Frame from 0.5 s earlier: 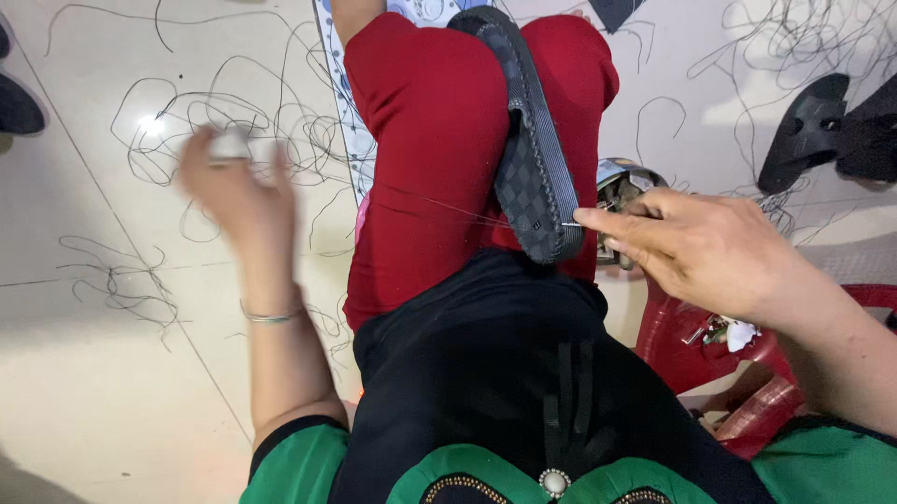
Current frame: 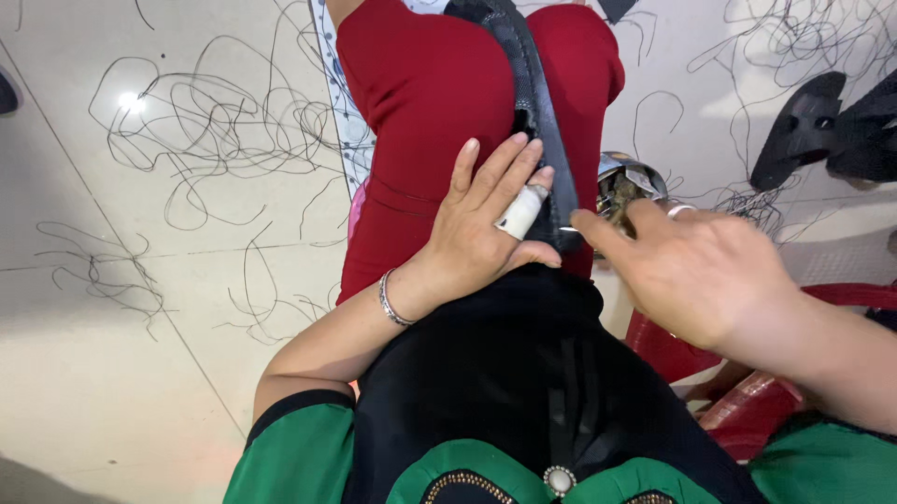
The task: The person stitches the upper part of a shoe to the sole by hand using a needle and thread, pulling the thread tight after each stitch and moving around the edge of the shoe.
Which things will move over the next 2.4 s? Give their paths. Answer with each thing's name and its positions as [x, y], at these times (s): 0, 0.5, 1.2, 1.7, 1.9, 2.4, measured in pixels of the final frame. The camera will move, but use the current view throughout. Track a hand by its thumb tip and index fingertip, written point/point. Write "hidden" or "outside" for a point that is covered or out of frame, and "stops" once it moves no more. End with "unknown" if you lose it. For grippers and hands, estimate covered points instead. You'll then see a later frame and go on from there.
black slide sandal: [533, 123] [537, 140] [537, 141] [529, 162] [520, 155] [513, 154]
stitching awl needle: [580, 230] [578, 227] [657, 233] [628, 230] [565, 250] [544, 258]
black stitching thread: [413, 204] [439, 210] [421, 205] [462, 194] [488, 229] [473, 237]
left hand: [565, 264]/[548, 166] [535, 298]/[542, 288] [584, 261]/[575, 172] [411, 231]/[386, 203] [549, 295]/[484, 283] [531, 281]/[475, 286]
right hand: [642, 251]/[585, 213] [590, 244]/[590, 208] [744, 250]/[716, 232] [645, 256]/[635, 259] [573, 271]/[558, 248] [562, 265]/[533, 253]

